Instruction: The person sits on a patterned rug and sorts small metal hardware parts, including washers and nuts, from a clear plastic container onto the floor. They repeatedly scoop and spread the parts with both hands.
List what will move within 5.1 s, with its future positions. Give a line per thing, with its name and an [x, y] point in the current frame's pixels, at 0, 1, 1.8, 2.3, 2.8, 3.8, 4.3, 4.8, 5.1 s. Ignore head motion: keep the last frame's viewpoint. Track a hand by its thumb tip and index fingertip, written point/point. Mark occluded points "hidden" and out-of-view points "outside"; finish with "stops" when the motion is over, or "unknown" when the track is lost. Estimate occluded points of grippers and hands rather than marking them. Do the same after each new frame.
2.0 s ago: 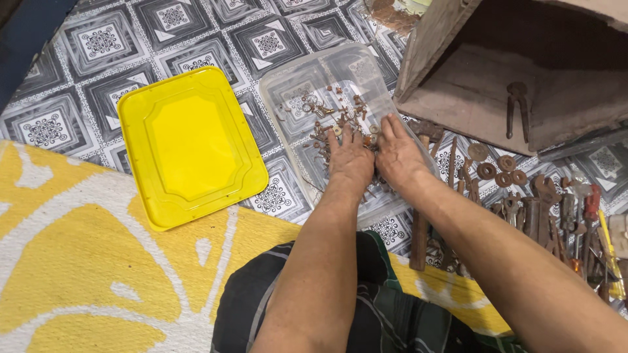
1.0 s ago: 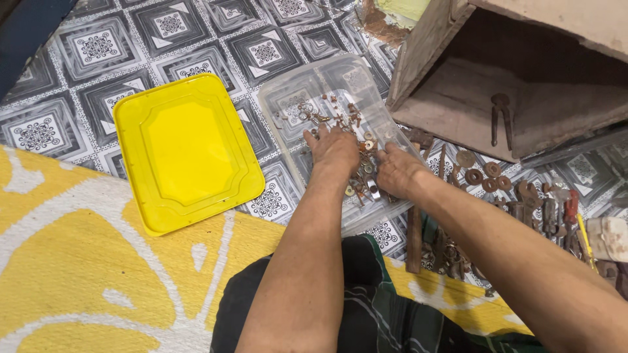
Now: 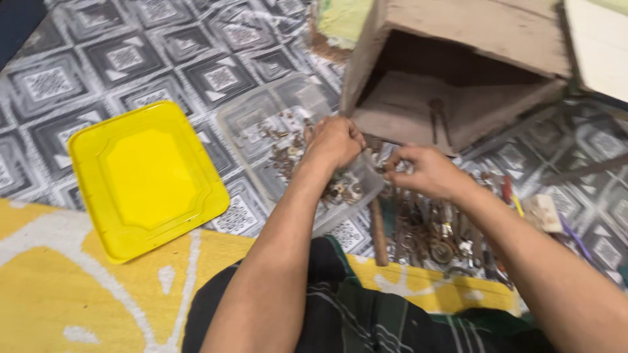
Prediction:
small metal nut: [384, 171] [464, 214] [459, 216] [460, 217] [453, 222] [454, 225] hidden hidden hidden
left hand: [361, 145]/[358, 144] [445, 215]/[442, 202] [454, 234]/[448, 221] [413, 151]/[409, 137] [296, 193]/[295, 180] [296, 205]/[295, 201] [314, 173]/[312, 168] [378, 159]/[377, 153] [334, 193]/[341, 181]
right hand: [388, 177]/[387, 168] [465, 217]/[466, 214] [462, 216]/[465, 214] [462, 218]/[465, 215] [456, 224]/[460, 218] [457, 227]/[462, 219] [454, 212]/[459, 198] [426, 180]/[425, 174] [511, 237]/[513, 230]

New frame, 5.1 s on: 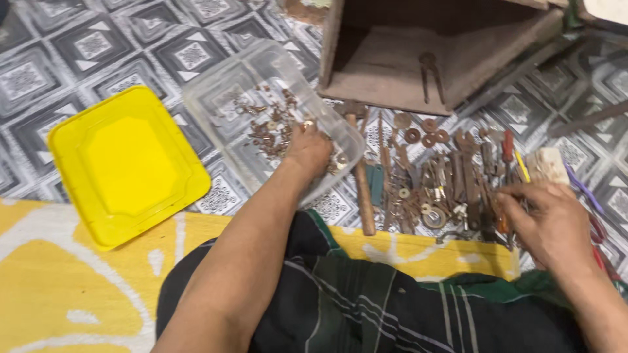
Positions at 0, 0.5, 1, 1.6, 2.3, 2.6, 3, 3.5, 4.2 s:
left hand: [317, 165]/[324, 152] [322, 140]/[322, 135] [442, 175]/[437, 164] [438, 169]/[438, 147] [296, 122]/[293, 107] [308, 133]/[303, 102] [267, 106]/[260, 81] [279, 111]/[276, 103] [271, 113]/[271, 111]
right hand: [501, 199]/[505, 191] [484, 200]/[484, 193] [482, 198]/[485, 190] [483, 192]/[486, 179] [478, 198]/[486, 173] [477, 198]/[490, 170] [476, 203]/[488, 171] [461, 203]/[472, 169] [449, 209]/[459, 178]

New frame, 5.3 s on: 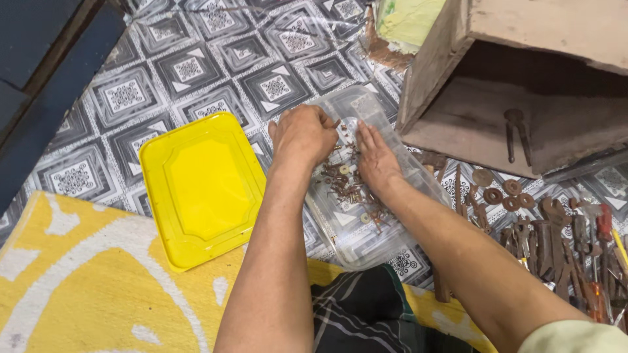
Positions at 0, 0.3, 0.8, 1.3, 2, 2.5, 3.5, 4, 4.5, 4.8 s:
left hand: [328, 135]/[329, 126] [326, 134]/[328, 126] [336, 137]/[337, 129] [455, 174]/[451, 168] [543, 269]/[527, 258] [560, 283]/[563, 255] [460, 167]/[459, 146] [443, 173]/[440, 150] [397, 162]/[401, 147] [347, 162]/[349, 154]
right hand: [369, 166]/[365, 146] [370, 163]/[372, 151] [359, 161]/[358, 155] [550, 230]/[571, 207] [588, 283]/[597, 262] [597, 287]/[612, 256] [581, 295]/[589, 261] [573, 298]/[579, 263] [583, 298]/[592, 261] [574, 291]/[582, 255]

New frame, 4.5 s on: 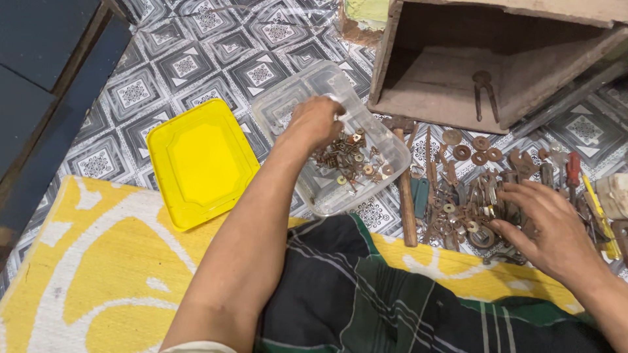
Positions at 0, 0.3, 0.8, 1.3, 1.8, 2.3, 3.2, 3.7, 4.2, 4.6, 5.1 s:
dark rusty nut: hidden hidden hidden hidden hidden hidden [304, 101] [445, 155] [469, 204] [468, 201] hidden
small shiny nut: hidden hidden hidden hidden hidden hidden [335, 122] [536, 185] [493, 219] [485, 207] hidden
left hand: [337, 126]/[342, 113] [308, 135]/[311, 129] [307, 134]/[306, 126] [304, 131]/[304, 125] [296, 124]/[300, 122] [291, 113]/[298, 107] [303, 108]/[307, 102] [456, 164]/[455, 157] [465, 216]/[464, 204] [463, 204]/[465, 192] [493, 212]/[509, 176]
right hand: [495, 226]/[504, 194] [493, 223]/[501, 192] [490, 225]/[493, 191] [483, 223]/[490, 192] [360, 166]/[354, 144] [328, 140]/[327, 137] [340, 129]/[341, 120] [535, 202]/[544, 194] [504, 225]/[506, 219] [493, 214]/[494, 205] [503, 204]/[516, 164]

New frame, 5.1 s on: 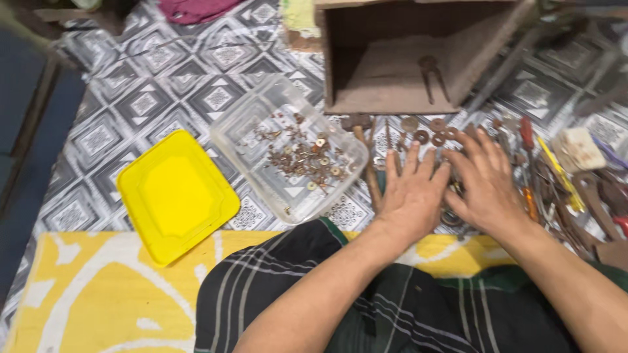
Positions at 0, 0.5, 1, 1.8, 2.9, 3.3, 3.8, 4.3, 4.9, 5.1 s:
small rusty washer: hidden hidden hidden hidden hidden [350, 151] [467, 166] [465, 185] [451, 182] [454, 175]
left hand: [435, 200]/[443, 163] [415, 209]/[410, 180] [411, 218]/[409, 195] [272, 137]/[274, 104] [275, 159]/[270, 133] [311, 133]/[315, 122] [460, 168]/[458, 165] [435, 187]/[430, 194] [448, 182]/[447, 182] [441, 171]/[442, 173]
right hand: [446, 190]/[448, 151] [433, 201]/[438, 160] [432, 200]/[437, 159] [381, 196]/[383, 162] [323, 173]/[330, 173] [355, 152]/[358, 150] [477, 176]/[471, 173] [471, 184]/[472, 181] [456, 187]/[459, 186] [467, 182]/[470, 178]

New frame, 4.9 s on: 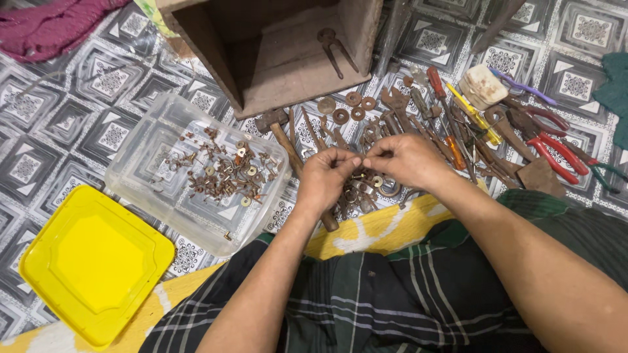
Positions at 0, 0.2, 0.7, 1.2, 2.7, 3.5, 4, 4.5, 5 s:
small rusty washer: [361, 160] [360, 153] [374, 165] hidden hidden hidden hidden hidden hidden
left hand: [357, 162]/[357, 161] [346, 154]/[349, 154] [348, 171]/[348, 173] [344, 175]/[338, 133] [325, 222]/[324, 191] [168, 165]/[161, 147] [163, 171]/[165, 165] [173, 168]/[172, 162] [171, 172]/[170, 167]
right hand: [366, 165]/[370, 161] [372, 158]/[376, 151] [380, 165]/[383, 161] [359, 159]/[358, 119] [346, 183]/[340, 145] [266, 176]/[255, 146] [184, 153]/[172, 138] [187, 151]/[182, 139] [187, 153]/[191, 147]

